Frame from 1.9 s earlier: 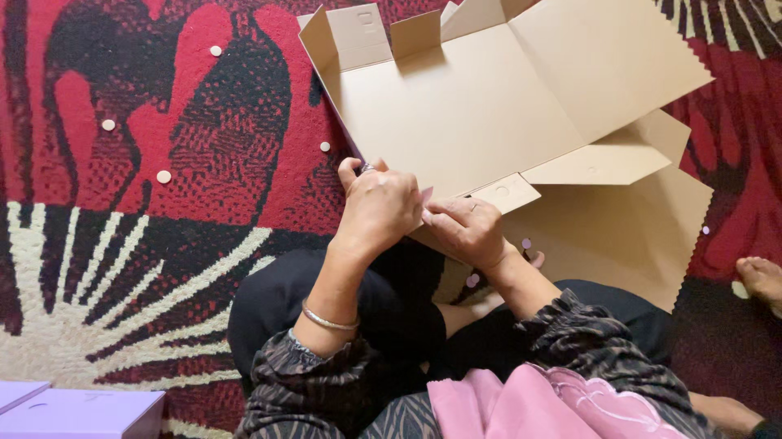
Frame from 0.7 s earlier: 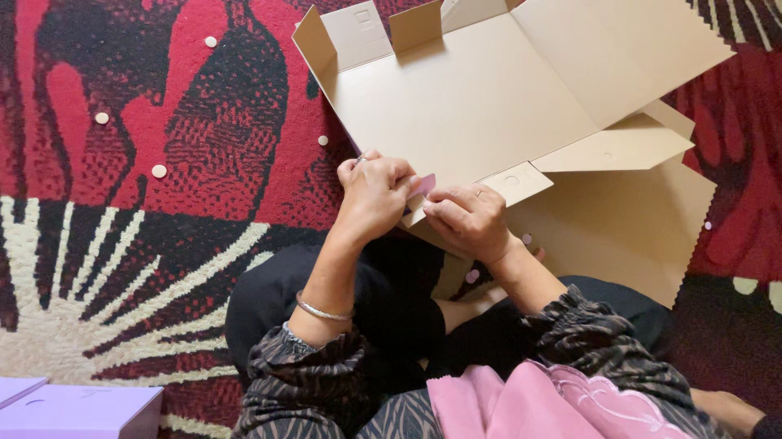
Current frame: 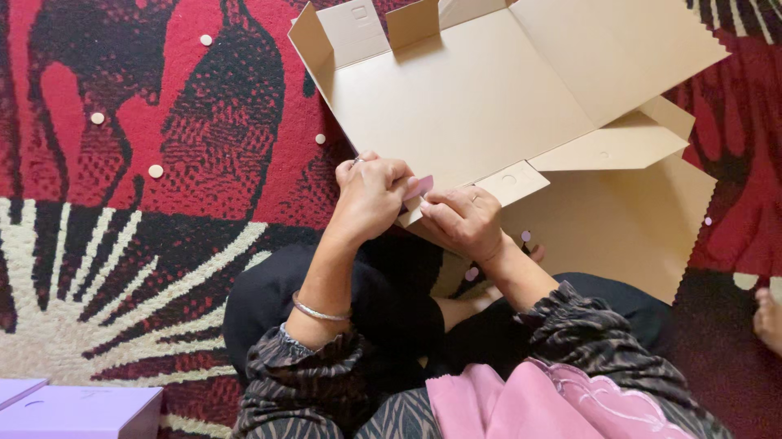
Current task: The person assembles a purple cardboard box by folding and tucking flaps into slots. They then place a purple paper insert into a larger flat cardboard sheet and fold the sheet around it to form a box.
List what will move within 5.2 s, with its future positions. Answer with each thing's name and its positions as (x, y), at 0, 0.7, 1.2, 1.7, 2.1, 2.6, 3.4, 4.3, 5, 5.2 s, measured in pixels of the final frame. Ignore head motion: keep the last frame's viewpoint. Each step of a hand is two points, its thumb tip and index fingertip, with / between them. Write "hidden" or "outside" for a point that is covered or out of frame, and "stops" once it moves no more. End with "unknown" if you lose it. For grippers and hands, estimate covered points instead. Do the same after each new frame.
purple and tan cardboard box blank: (491, 90) (495, 85) (493, 84) (519, 106) (528, 119) (532, 127) (533, 122) (529, 123) (511, 130) (501, 120)
left hand: (416, 181)/(411, 186) (418, 174)/(415, 181) (439, 171)/(423, 175) (450, 176)/(431, 188) (460, 183)/(441, 202) (474, 199)/(450, 211) (453, 183)/(432, 204) (464, 186)/(443, 208) (418, 228)/(402, 232) (418, 213)/(411, 215)
right hand: (422, 206)/(427, 208) (428, 197)/(436, 201) (434, 190)/(457, 192) (457, 199)/(473, 201) (467, 220)/(485, 218) (471, 227)/(490, 224) (467, 223)/(470, 213) (463, 224)/(471, 222) (431, 246)/(434, 240) (427, 233)/(428, 224)

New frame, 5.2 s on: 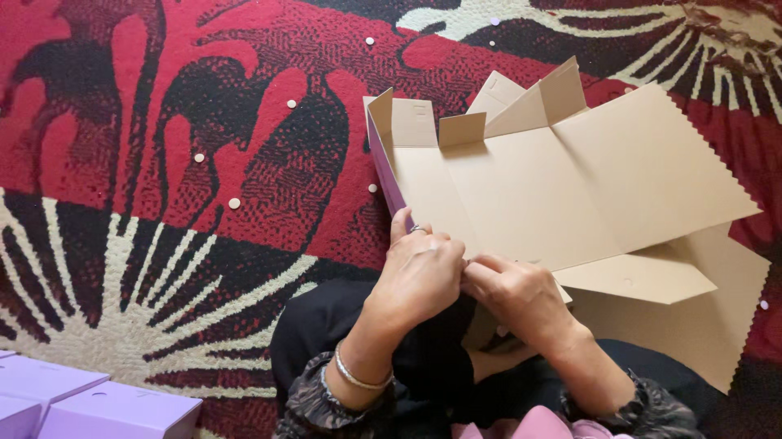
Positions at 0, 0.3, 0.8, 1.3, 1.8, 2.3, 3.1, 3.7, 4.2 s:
purple and tan cardboard box blank: (540, 189) (546, 165) (552, 157) (547, 153) (550, 151) (553, 152) (545, 156) stops
left hand: (458, 265)/(451, 266) (473, 235)/(459, 244) (480, 228)/(472, 237) (477, 225)/(472, 235) (479, 222)/(474, 236) (480, 224)/(475, 237) (482, 227)/(478, 238) stops
right hand: (465, 284)/(467, 276) (479, 261)/(481, 255) (490, 258)/(491, 256) (489, 256)/(492, 257) (492, 251)/(496, 255) (495, 258)/(498, 258) (486, 257)/(496, 258) (493, 253)/(501, 261) (484, 261)/(493, 259)

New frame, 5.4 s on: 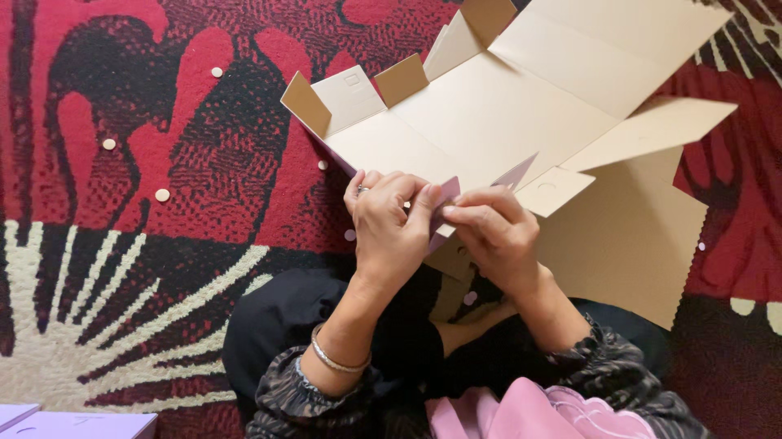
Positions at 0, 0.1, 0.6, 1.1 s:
purple and tan cardboard box blank: (501, 110) (500, 101) (496, 90) (479, 86)
left hand: (433, 188)/(430, 202) (434, 182)/(431, 194) (455, 183)/(450, 193) (450, 188)/(444, 200)
right hand: (451, 214)/(450, 210) (461, 206)/(457, 200) (481, 210)/(472, 191) (459, 205)/(469, 193)

